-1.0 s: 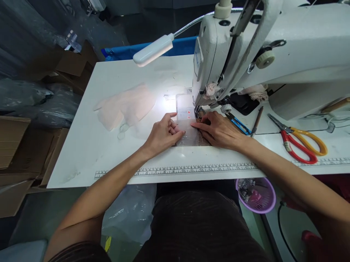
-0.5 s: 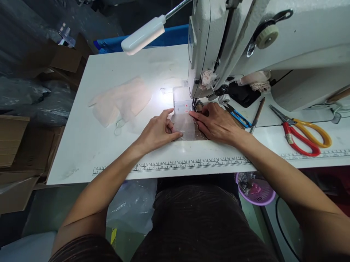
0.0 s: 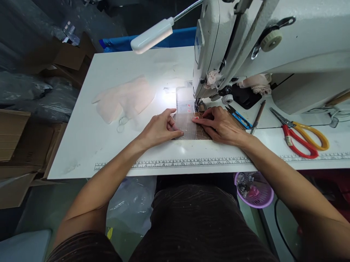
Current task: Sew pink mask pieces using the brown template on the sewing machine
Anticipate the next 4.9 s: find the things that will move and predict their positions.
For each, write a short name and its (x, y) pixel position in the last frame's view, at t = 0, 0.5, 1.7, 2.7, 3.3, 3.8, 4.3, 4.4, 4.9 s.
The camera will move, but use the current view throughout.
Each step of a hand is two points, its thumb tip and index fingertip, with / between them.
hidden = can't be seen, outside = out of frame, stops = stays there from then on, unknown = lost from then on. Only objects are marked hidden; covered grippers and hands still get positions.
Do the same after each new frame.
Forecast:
translucent pale pink fabric piece: (187, 120) (186, 120) (188, 120) (189, 121) (190, 121) (191, 120) (191, 112) stops
left hand: (184, 133)/(177, 111) (182, 128)/(177, 112) (185, 118)/(185, 117) (190, 119)/(196, 111) (192, 118)/(193, 111) (192, 126)/(193, 120) (192, 122)/(193, 113) (191, 121)/(191, 110) (191, 129)/(195, 127)
right hand: (204, 127)/(192, 122) (205, 126)/(194, 121) (204, 133)/(192, 131) (205, 126)/(194, 121) (205, 126)/(194, 121) (205, 126)/(195, 119) (206, 124)/(197, 115) (208, 123)/(200, 113) (209, 115)/(202, 116)

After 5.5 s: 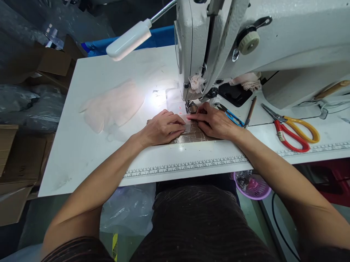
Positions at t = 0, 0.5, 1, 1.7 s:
translucent pale pink fabric piece: (182, 114) (181, 113) (179, 110) (179, 105)
left hand: (183, 131)/(184, 132) (182, 134)/(185, 134) (181, 136)/(186, 129) (180, 131)/(185, 120)

